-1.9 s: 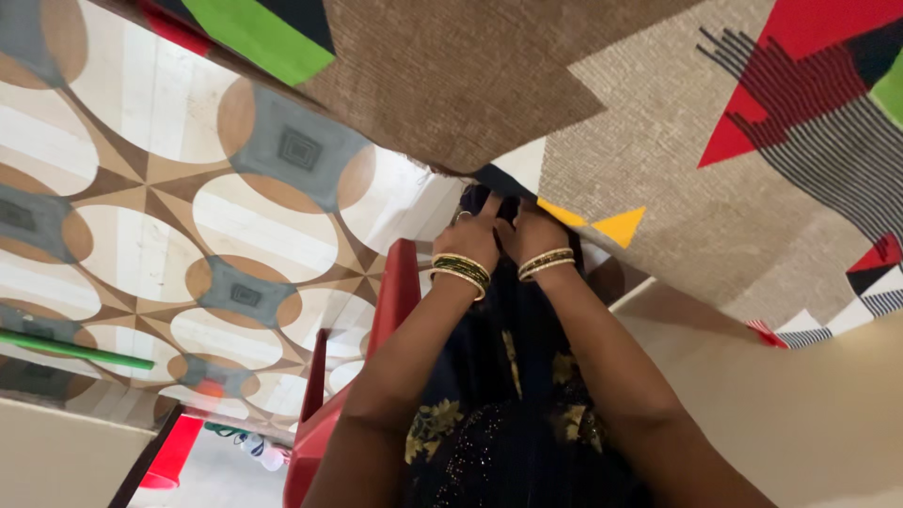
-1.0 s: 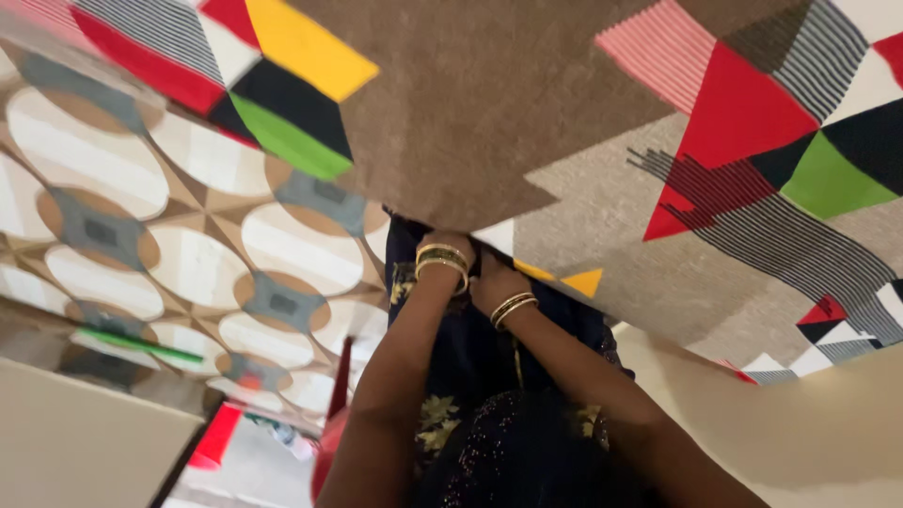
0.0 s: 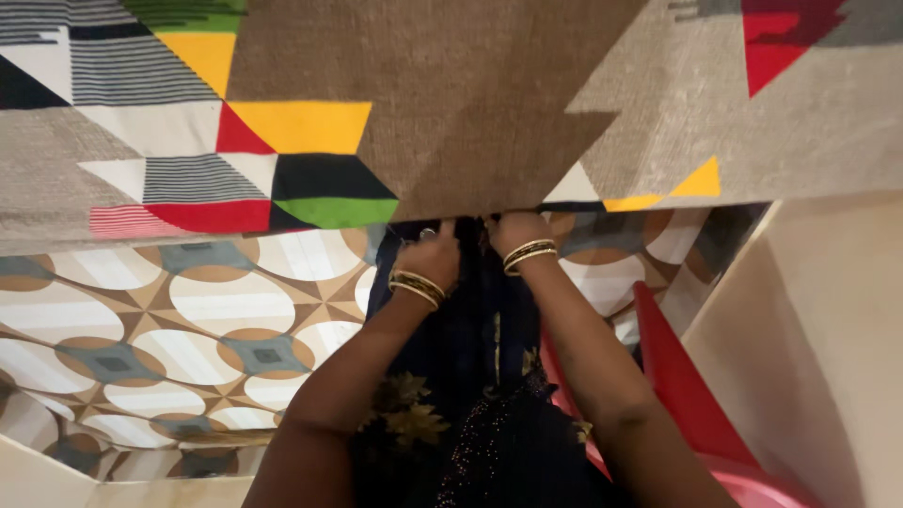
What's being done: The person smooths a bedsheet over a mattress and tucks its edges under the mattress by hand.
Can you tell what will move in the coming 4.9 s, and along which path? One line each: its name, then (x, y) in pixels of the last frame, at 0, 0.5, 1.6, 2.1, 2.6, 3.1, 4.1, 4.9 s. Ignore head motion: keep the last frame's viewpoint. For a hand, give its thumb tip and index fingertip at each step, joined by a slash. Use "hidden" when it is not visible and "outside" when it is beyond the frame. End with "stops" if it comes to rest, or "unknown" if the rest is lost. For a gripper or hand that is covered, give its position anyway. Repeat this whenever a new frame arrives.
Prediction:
brown bedsheet with colorful geometric pattern: (437, 106) (390, 141) (281, 147) (237, 139) (203, 146) (187, 144) (104, 82) (57, 53)
left hand: (449, 248)/(446, 221) (436, 236)/(428, 209) (358, 247)/(358, 200) (348, 202)/(350, 190) (292, 224)/(295, 211) (233, 235)/(244, 212) (195, 246)/(178, 208) (142, 224)/(148, 209)
right hand: (488, 220)/(502, 221) (456, 228)/(472, 197) (368, 220)/(370, 211) (332, 243)/(355, 205) (303, 256)/(326, 227) (272, 242)/(290, 214) (222, 235)/(233, 211) (188, 251)/(202, 220)

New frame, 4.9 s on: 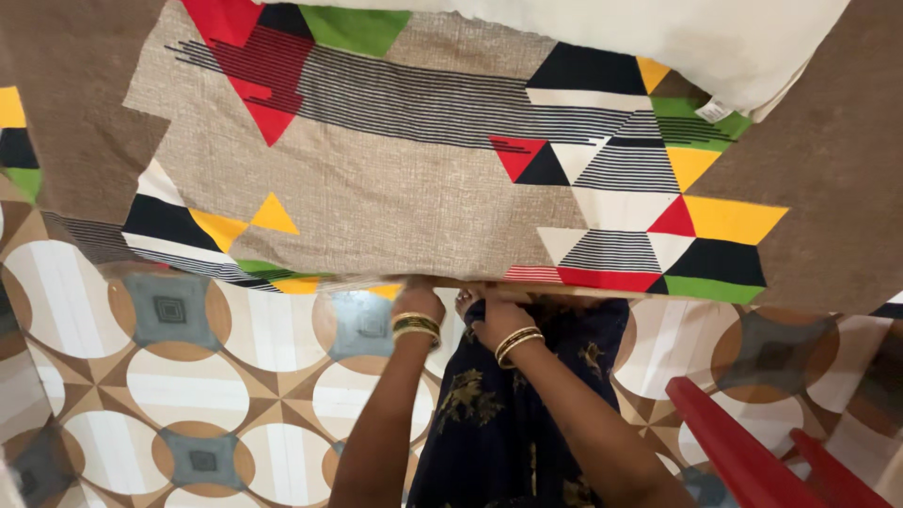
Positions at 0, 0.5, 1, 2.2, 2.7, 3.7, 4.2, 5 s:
brown bedsheet with colorful geometric pattern: (437, 155) (470, 156) (475, 155) (457, 150) (396, 142) (265, 97) (241, 93) (250, 117)
left hand: (434, 293)/(433, 282) (457, 292)/(454, 267) (494, 206)/(471, 165) (341, 158)/(299, 128) (341, 156)/(299, 125) (319, 199)/(295, 150) (78, 123)/(42, 110) (73, 185)/(72, 192)
right hand: (477, 321)/(484, 296) (589, 287)/(603, 268) (554, 217)/(596, 174) (512, 208)/(546, 175) (429, 197)/(460, 161) (410, 197)/(447, 170) (310, 185)/(344, 164) (334, 302)/(352, 294)

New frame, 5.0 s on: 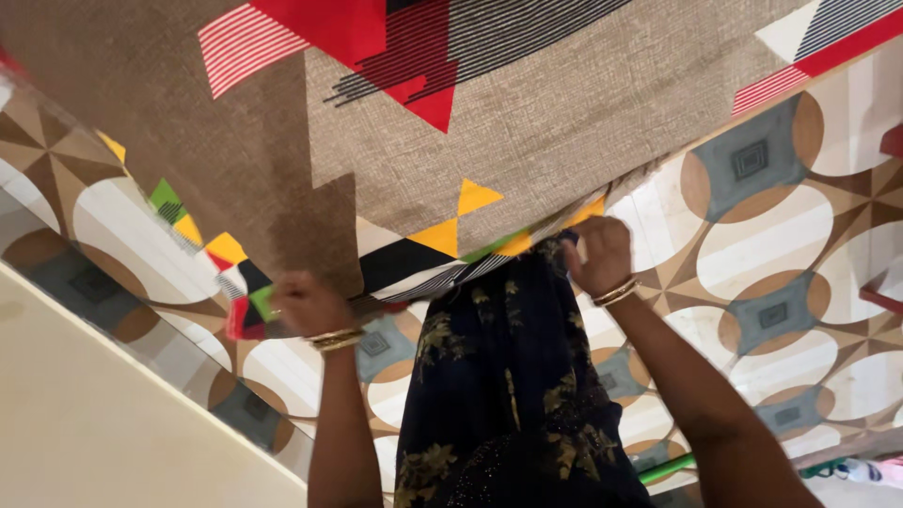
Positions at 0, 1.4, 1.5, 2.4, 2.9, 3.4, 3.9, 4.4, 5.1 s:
brown bedsheet with colorful geometric pattern: (395, 127) (425, 168) (432, 162) (407, 169) (387, 163) (349, 160) (328, 92) (305, 55) (297, 40)
left hand: (311, 273)/(309, 280) (472, 258)/(450, 258) (462, 262)/(442, 260) (387, 293)/(362, 293) (362, 257)/(308, 248) (351, 154)/(295, 122) (340, 120)/(328, 97) (344, 129)/(326, 103) (352, 137)/(333, 110)
right hand: (558, 242)/(570, 225) (519, 257)/(527, 225) (488, 280)/(484, 246) (396, 320)/(396, 299) (538, 163)/(548, 140) (336, 151)/(316, 100) (348, 179)/(340, 113) (360, 188)/(360, 135) (370, 189)/(373, 151)

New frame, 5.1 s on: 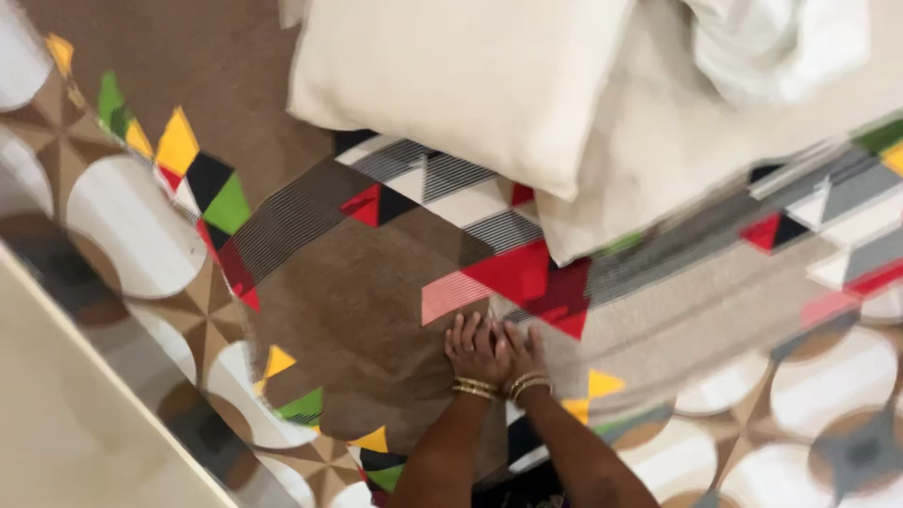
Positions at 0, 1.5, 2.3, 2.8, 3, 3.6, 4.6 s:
brown bedsheet with colorful geometric pattern: (451, 261) (432, 332) (396, 323) (400, 315) (402, 307) (394, 302) (396, 271)
left hand: (503, 339)/(489, 319) (448, 500)/(455, 477) (448, 469)/(462, 448) (403, 434)/(403, 420) (381, 416)/(381, 410) (415, 441)/(435, 418) (431, 420)/(441, 404)
right hand: (495, 363)/(496, 331) outside/(468, 496) (443, 486)/(474, 472) (516, 463)/(496, 430) (455, 474)/(459, 466) (415, 453)/(446, 435) (408, 455)/(439, 449)

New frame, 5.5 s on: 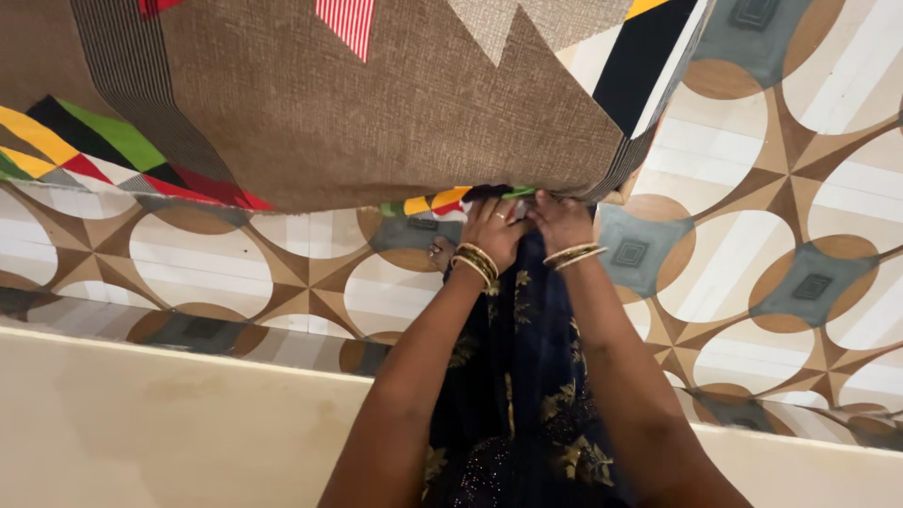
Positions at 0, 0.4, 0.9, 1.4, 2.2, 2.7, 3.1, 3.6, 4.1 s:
brown bedsheet with colorful geometric pattern: (353, 99) (356, 94) (365, 95) (366, 107) (363, 124) (371, 124) (390, 120) (379, 115) (376, 119)
left hand: (519, 234)/(529, 219) (539, 224)/(543, 192) (551, 202)/(551, 185) (548, 203)/(551, 179) (529, 213)/(542, 185) (498, 229)/(499, 208) (469, 203)/(471, 175) (473, 165)/(474, 151) (461, 204)/(467, 174)
right hand: (550, 193)/(544, 189) (598, 199)/(614, 196) (646, 172)/(616, 161) (646, 162)/(619, 153) (525, 214)/(529, 200) (517, 214)/(534, 175) (512, 224)/(539, 172) (473, 214)/(483, 175) (476, 191)/(481, 165)

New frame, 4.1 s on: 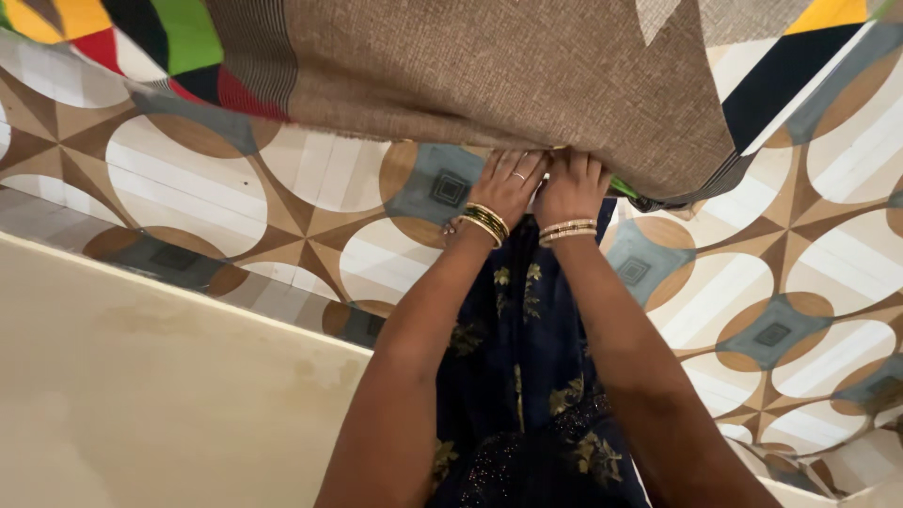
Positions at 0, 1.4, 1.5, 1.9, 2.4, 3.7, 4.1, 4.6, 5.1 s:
brown bedsheet with colorful geometric pattern: (466, 73) (474, 72) (478, 71) (480, 74) (497, 75) (445, 27) outside (406, 16) (412, 27)
left hand: (529, 185)/(545, 156) (541, 181)/(559, 146) (540, 173)/(557, 138) (552, 190)/(526, 173) (550, 189)/(557, 141) (523, 176)/(507, 154) (464, 157)/(480, 128) (480, 141)/(491, 120) (492, 154)/(509, 125)
right hand: (548, 175)/(561, 149) (547, 208)/(574, 161) (556, 222)/(593, 174) (586, 224)/(626, 167) (564, 202)/(588, 153) (534, 218)/(564, 147) (512, 200)/(562, 151) (497, 187)/(553, 138) (516, 186)/(558, 135)

